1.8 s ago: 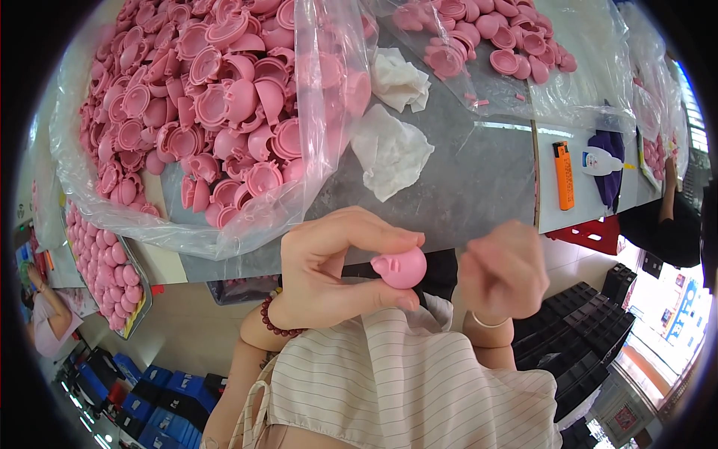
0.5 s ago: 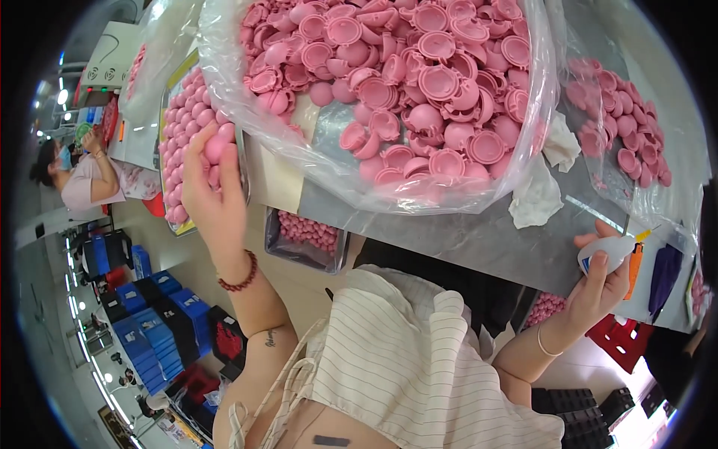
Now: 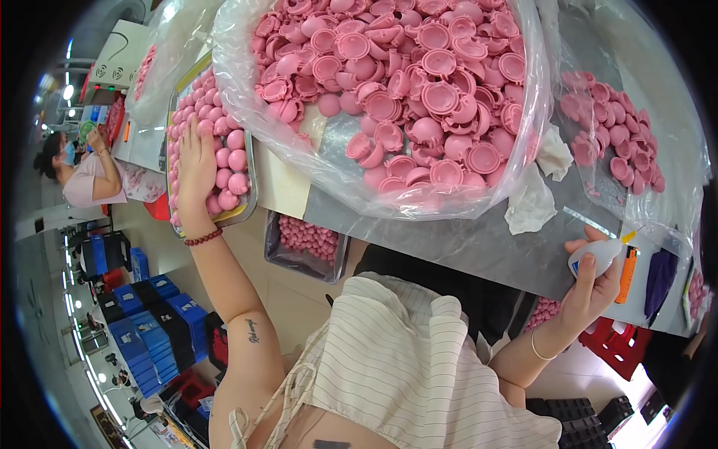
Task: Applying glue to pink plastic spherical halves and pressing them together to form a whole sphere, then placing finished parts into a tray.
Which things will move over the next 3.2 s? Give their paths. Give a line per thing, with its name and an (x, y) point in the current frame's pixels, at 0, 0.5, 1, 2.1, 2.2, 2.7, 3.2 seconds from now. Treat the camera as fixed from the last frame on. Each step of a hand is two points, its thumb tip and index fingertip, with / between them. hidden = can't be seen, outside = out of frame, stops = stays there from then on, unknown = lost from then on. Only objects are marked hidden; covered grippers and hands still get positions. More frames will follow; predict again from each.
glue bottle with yellow nozzle: (596, 257) (597, 261) (601, 289) (587, 338) (586, 332) (598, 334) (589, 335)
pink plastic half shell with stepped rim: (359, 146) (359, 146) (425, 247) (530, 278) (529, 277) (533, 278) (519, 268)
left hand: (205, 134)/(193, 121) (342, 151)/(337, 130) (404, 232)/(422, 224) (518, 298)/(525, 248) (516, 299)/(524, 246) (518, 308)/(528, 254) (500, 291)/(516, 250)
right hand: (593, 253)/(592, 230) (592, 257)/(593, 235) (599, 314)/(577, 262) (549, 409)/(577, 313) (548, 403)/(574, 309) (547, 389)/(587, 309) (544, 374)/(582, 308)

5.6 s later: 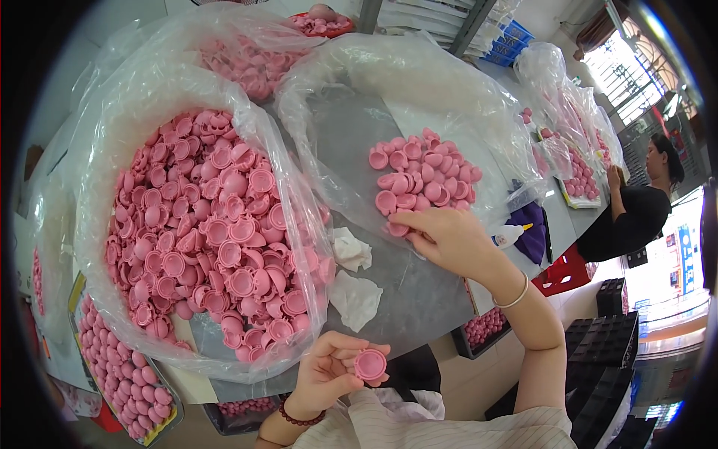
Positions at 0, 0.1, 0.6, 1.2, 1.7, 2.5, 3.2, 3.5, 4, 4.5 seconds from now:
glue bottle with yellow nozzle: (507, 235) (507, 235) (507, 235) (507, 235) (507, 235) (507, 235) (522, 237) (437, 286) (443, 288) (445, 291)
pink plastic half shell with stepped rim: (370, 364) (368, 363) (369, 365) (376, 350) (385, 360) (372, 350) (342, 369) (329, 414) hidden hidden
pink plastic half shell: (398, 227) (395, 223) (409, 319) (418, 329) (398, 357) (374, 361) (349, 373) (337, 415) hidden hidden
left hand: (363, 379)/(359, 345) (361, 377)/(356, 344) (361, 384)/(359, 347) (379, 372)/(361, 333) (389, 376)/(380, 342) (383, 383)/(369, 335) (324, 389)/(354, 352) (309, 436)/(319, 378) (131, 359)/(116, 348) (195, 319)/(181, 304)
right hand: (420, 233)/(407, 216) (412, 229)/(402, 218) (416, 324)/(412, 309) (411, 342)/(415, 312) (394, 367)/(397, 341) (449, 340)/(453, 327) (510, 240)/(509, 232) (445, 302)/(432, 272) stops

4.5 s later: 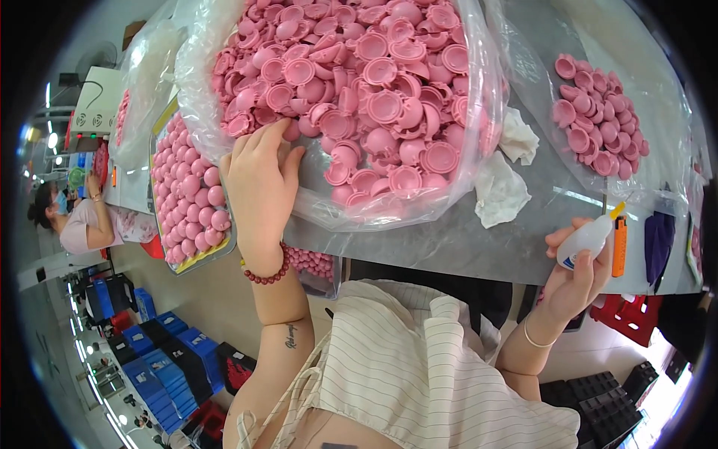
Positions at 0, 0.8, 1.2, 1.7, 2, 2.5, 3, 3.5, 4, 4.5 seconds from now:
glue bottle with yellow nozzle: (587, 240) (611, 301) (566, 344) (573, 340) (568, 332) (578, 329) (572, 351) (650, 235) stops
pink plastic half shell with stepped rim: (291, 130) (502, 281) (502, 277) (508, 278) (506, 280) (503, 282) (495, 275) (491, 279) (484, 290) (486, 281)
pink plastic half shell: hidden (611, 171) (611, 171) (611, 171) (611, 171) (611, 171) (611, 171) (611, 171) (611, 176) (538, 234)
left hand: (300, 145)/(290, 123) (490, 294)/(497, 257) (494, 298)/(499, 241) (492, 306)/(504, 252) (493, 311)/(500, 254) (489, 318)/(495, 259) (479, 303)/(493, 249) (474, 293)/(492, 246) (468, 316)/(480, 267) (470, 303)/(487, 257)
right hand: (591, 254)/(580, 218) (608, 339)/(619, 273) (530, 405)/(566, 309) (549, 403)/(572, 302) (554, 407)/(570, 295) (561, 381)/(572, 304) (565, 399)/(594, 323) (647, 239)/(666, 238) (603, 181)/(610, 154) (543, 254)/(546, 221)

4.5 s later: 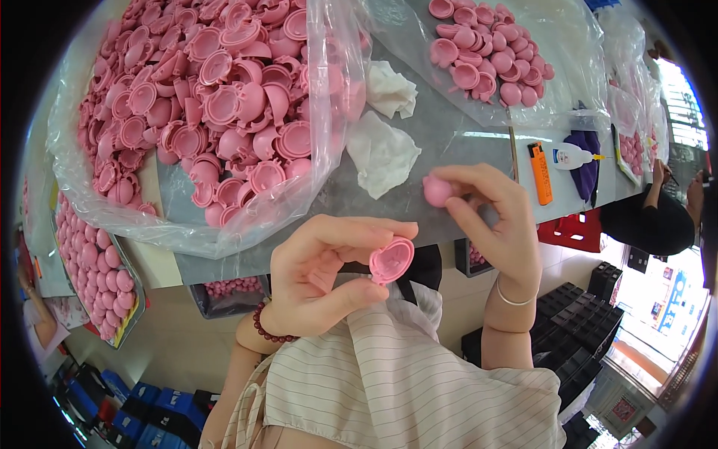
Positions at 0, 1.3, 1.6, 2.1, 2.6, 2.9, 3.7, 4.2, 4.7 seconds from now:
glue bottle with yellow nozzle: (571, 156) (571, 156) (571, 156) (571, 156) (571, 157) (555, 179) (422, 178) (505, 260) (465, 230)
pink plastic half shell with stepped rim: (392, 260) (407, 254) (396, 251) (395, 277) (381, 290) (383, 278) (377, 276) (383, 270) (382, 251)
pink plastic half shell: (438, 191) (420, 260) (403, 264) (405, 282) (387, 297) (386, 279) (383, 279) (390, 273) (385, 254)
crumpled white tissue: (381, 154) (381, 154) (381, 154) (381, 154) (381, 154) (381, 154) (375, 156) (417, 253) (405, 241)
left hand: (381, 289)/(382, 235) (408, 288)/(411, 238) (411, 308)/(403, 233) (402, 322)/(398, 263) (366, 352)/(393, 268) (381, 332)/(399, 237) (389, 322)/(380, 258) (398, 307)/(386, 251) (398, 263)/(387, 233)
right hand: (455, 206)/(447, 172) (422, 263)/(433, 245) (417, 274)/(424, 280) (512, 243)/(517, 240) (567, 153)/(571, 151) (561, 180)/(554, 150) (419, 188)/(418, 168) (514, 291)/(478, 224) (465, 253)/(446, 204)

